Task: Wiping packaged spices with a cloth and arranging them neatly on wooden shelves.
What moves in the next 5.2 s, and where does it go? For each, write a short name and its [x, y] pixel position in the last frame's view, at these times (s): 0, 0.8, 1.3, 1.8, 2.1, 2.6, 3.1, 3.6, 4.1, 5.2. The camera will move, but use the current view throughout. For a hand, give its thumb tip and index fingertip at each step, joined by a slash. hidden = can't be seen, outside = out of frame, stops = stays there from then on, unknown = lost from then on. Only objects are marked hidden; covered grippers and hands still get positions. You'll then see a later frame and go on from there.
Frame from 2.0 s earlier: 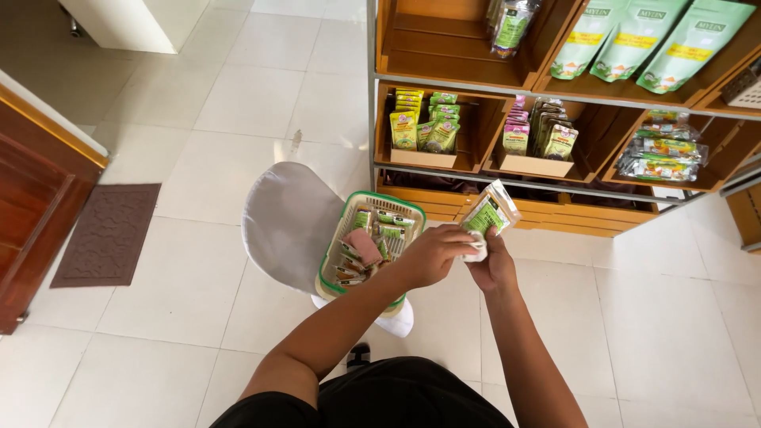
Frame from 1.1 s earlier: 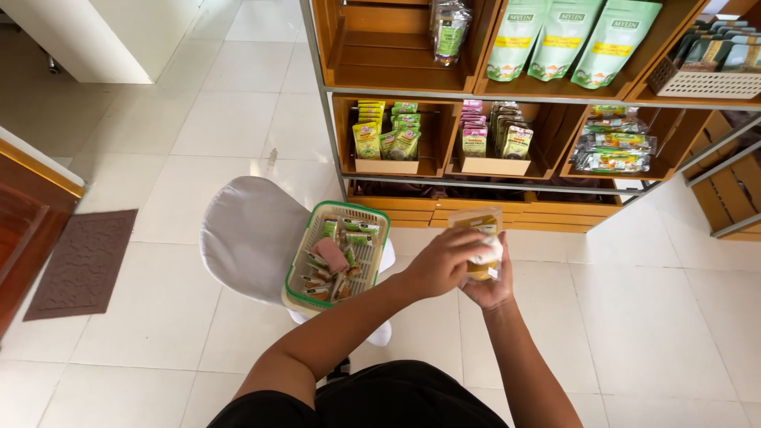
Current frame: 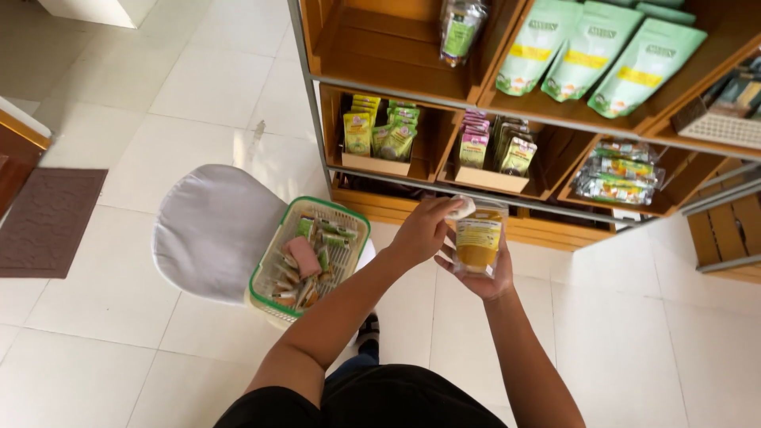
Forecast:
white wiping cloth: [461, 208] [431, 180] [412, 104] [417, 74] [421, 60] [422, 61] [423, 61] [423, 61] [420, 60] [406, 200]
green-label spice pouch: [478, 240] [468, 142] [454, 96] [438, 72] [445, 64] [450, 61] [451, 56] [450, 55] [451, 55] [451, 33]
left hand: [441, 222]/[463, 201] [426, 183]/[429, 168] [416, 99]/[409, 87] [427, 70]/[420, 66] [430, 55]/[426, 52] [432, 62]/[432, 50] [429, 59]/[428, 55] [429, 57]/[429, 53] [426, 57]/[422, 49] [404, 194]/[401, 192]
right hand: [506, 223]/[462, 219] [462, 134]/[472, 132] [439, 100]/[468, 83] [435, 70]/[455, 54] [444, 61]/[463, 52] [451, 55]/[468, 41] [437, 74]/[452, 60] [437, 78]/[448, 62] [441, 77]/[450, 63] [414, 198]/[414, 192]

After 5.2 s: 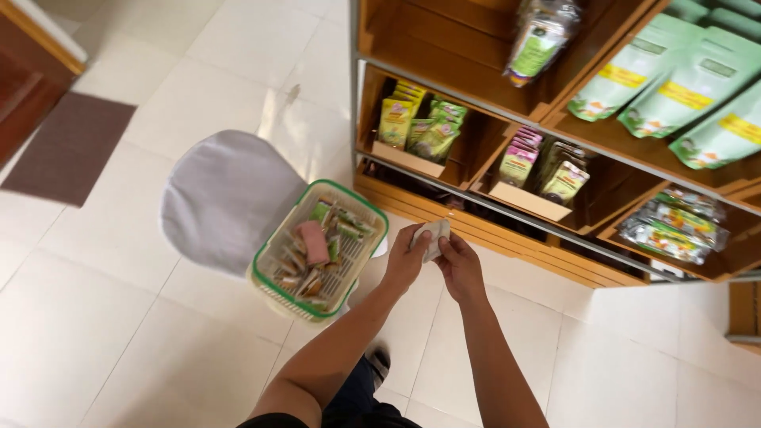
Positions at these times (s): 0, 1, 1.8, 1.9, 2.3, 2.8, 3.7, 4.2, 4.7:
white wiping cloth: [432, 238] [285, 237] [269, 248] [269, 248] [284, 225] [270, 268] [328, 321] [299, 263] [309, 254]
orange-label turmeric pouch: hidden [303, 269] [317, 262] [319, 256] [311, 232] [317, 247] [331, 263] [337, 276] [344, 275]
left hand: [431, 233]/[427, 226] [283, 228]/[287, 228] [271, 243]/[274, 240] [272, 243]/[275, 241] [280, 235]/[290, 213] [255, 270]/[277, 264] [317, 319]/[335, 327] [285, 266]/[308, 254] [309, 251]/[318, 222]
right hand: [442, 238]/[443, 228] [309, 261]/[318, 259] [322, 261]/[325, 265] [324, 257]/[327, 260] [334, 239]/[331, 245] [351, 248]/[344, 257] [383, 273]/[377, 287] [387, 275]/[382, 287] [326, 278]/[354, 259]

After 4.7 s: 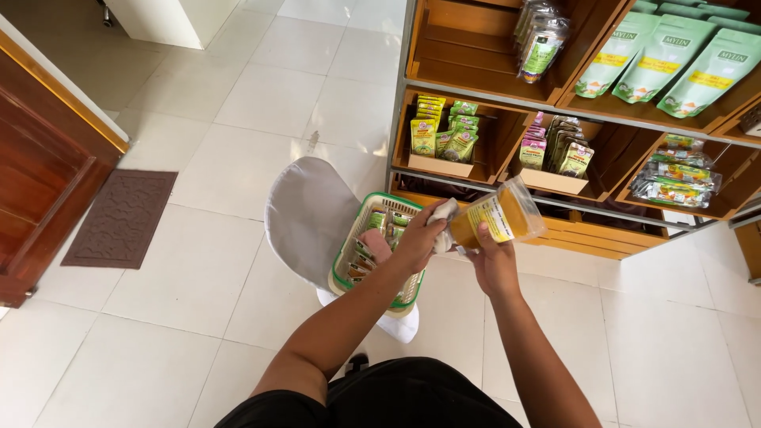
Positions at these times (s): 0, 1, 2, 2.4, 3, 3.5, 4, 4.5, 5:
white wiping cloth: [442, 224] [543, 247] [570, 187] [562, 124] [536, 101] [503, 137] [479, 154] [475, 143] [466, 138]
orange-label turmeric pouch: [496, 218] [556, 243] [572, 228] [556, 163] [531, 106] [524, 110] [508, 122] [485, 105] [482, 108]
left hand: [444, 219]/[444, 198] [538, 259]/[552, 236] [560, 187]/[580, 182] [548, 132]/[570, 116] [520, 110]/[542, 90] [497, 128]/[492, 116] [472, 134]/[468, 134] [471, 105]/[469, 112] [473, 100]/[484, 117]
right hand: [484, 221]/[489, 213] [573, 244]/[566, 232] [601, 208]/[553, 220] [575, 140]/[537, 156] [549, 91]/[523, 98] [529, 103]/[530, 100] [515, 112]/[524, 108] [485, 116]/[501, 94] [499, 91]/[496, 85]

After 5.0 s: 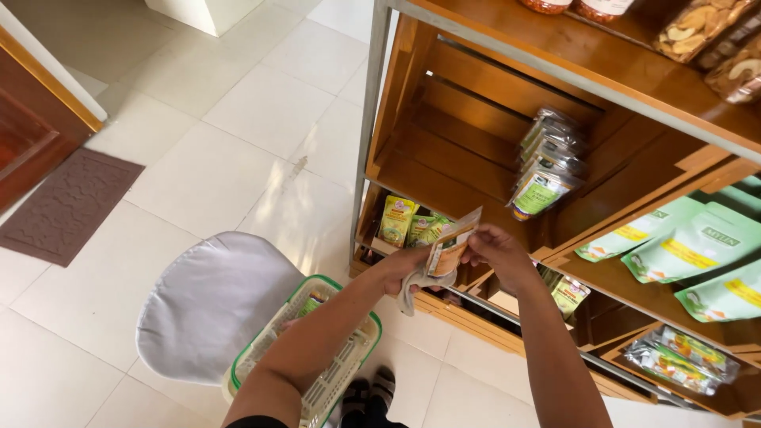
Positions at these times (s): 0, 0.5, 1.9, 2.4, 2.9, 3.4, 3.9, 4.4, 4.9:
white wiping cloth: [414, 288] [415, 250] [425, 149] [425, 159] [399, 208] [392, 266] [407, 349] [375, 390] [296, 346]
orange-label turmeric pouch: [451, 247] [464, 213] [448, 118] [444, 114] stops
left hand: [437, 241]/[447, 264] [428, 199]/[435, 221] [426, 142]/[422, 126] [428, 159]/[426, 142] [410, 202]/[397, 184] [392, 268]/[386, 254] [409, 346]/[407, 337] [377, 400]/[370, 387] [295, 333]/[299, 338]
right hand: [473, 241]/[472, 230] [492, 204]/[493, 205] [457, 128]/[462, 124] [447, 141]/[456, 131] [443, 166]/[465, 147] [394, 267]/[398, 259] [416, 348]/[418, 339] [388, 390]/[385, 389] [319, 359]/[324, 364]

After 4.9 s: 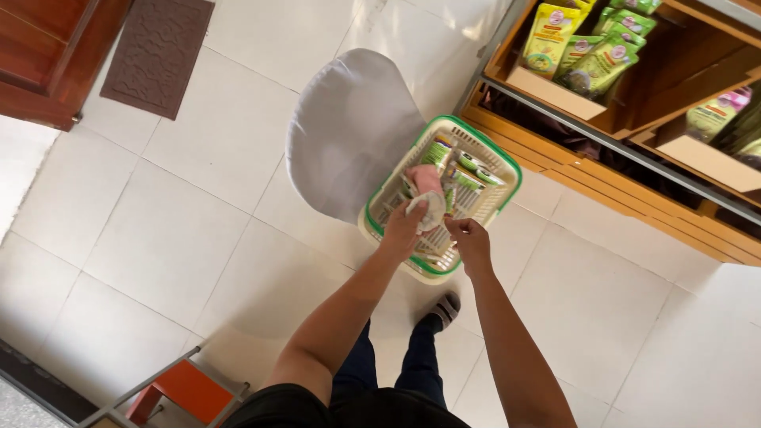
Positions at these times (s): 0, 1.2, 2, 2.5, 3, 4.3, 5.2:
white wiping cloth: [427, 210] [389, 158] [471, 276] [518, 270] [490, 307] [475, 255] [698, 209]
green-label spice pouch: hidden [412, 178] [479, 293] [507, 300] [543, 278] [529, 302] [723, 278]
left hand: [424, 196]/[427, 202] [382, 169]/[399, 144] [443, 265]/[468, 281] [483, 263]/[535, 269] [463, 302]/[486, 320] [490, 250]/[501, 237] [705, 223]/[705, 188]
right hand: [446, 222]/[450, 227] [457, 179]/[454, 184] [543, 279]/[537, 289] [578, 281]/[575, 292] [598, 270]/[597, 281] [630, 303]/[611, 300] [696, 279]/[674, 222]

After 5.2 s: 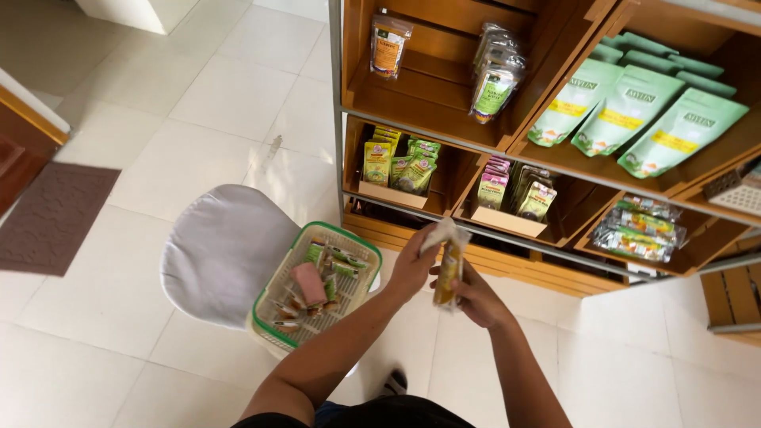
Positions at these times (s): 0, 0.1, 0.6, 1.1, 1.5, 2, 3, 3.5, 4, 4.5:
white wiping cloth: [436, 235] [451, 236] [434, 222] [416, 148] [419, 93] [421, 50] [401, 142] [363, 232] [336, 271] [268, 272]
green-label spice pouch: [449, 269] [460, 260] [467, 207] [444, 131] [437, 72] [442, 47] [444, 38] [444, 38] hidden hidden
left hand: [439, 242]/[438, 224] [450, 248]/[451, 228] [448, 224]/[444, 206] [420, 140]/[424, 132] [418, 78]/[421, 76] [424, 51]/[429, 50] [399, 137]/[392, 128] [364, 224]/[355, 212] [339, 259]/[343, 263] [270, 267]/[270, 266]
right hand: [450, 279]/[447, 254] [464, 264]/[458, 247] [457, 221]/[460, 207] [462, 140]/[463, 136] [440, 99]/[465, 80] [438, 76]/[456, 59] [418, 148]/[420, 133] [378, 233]/[376, 229] [355, 277]/[356, 281] [315, 336]/[315, 323]

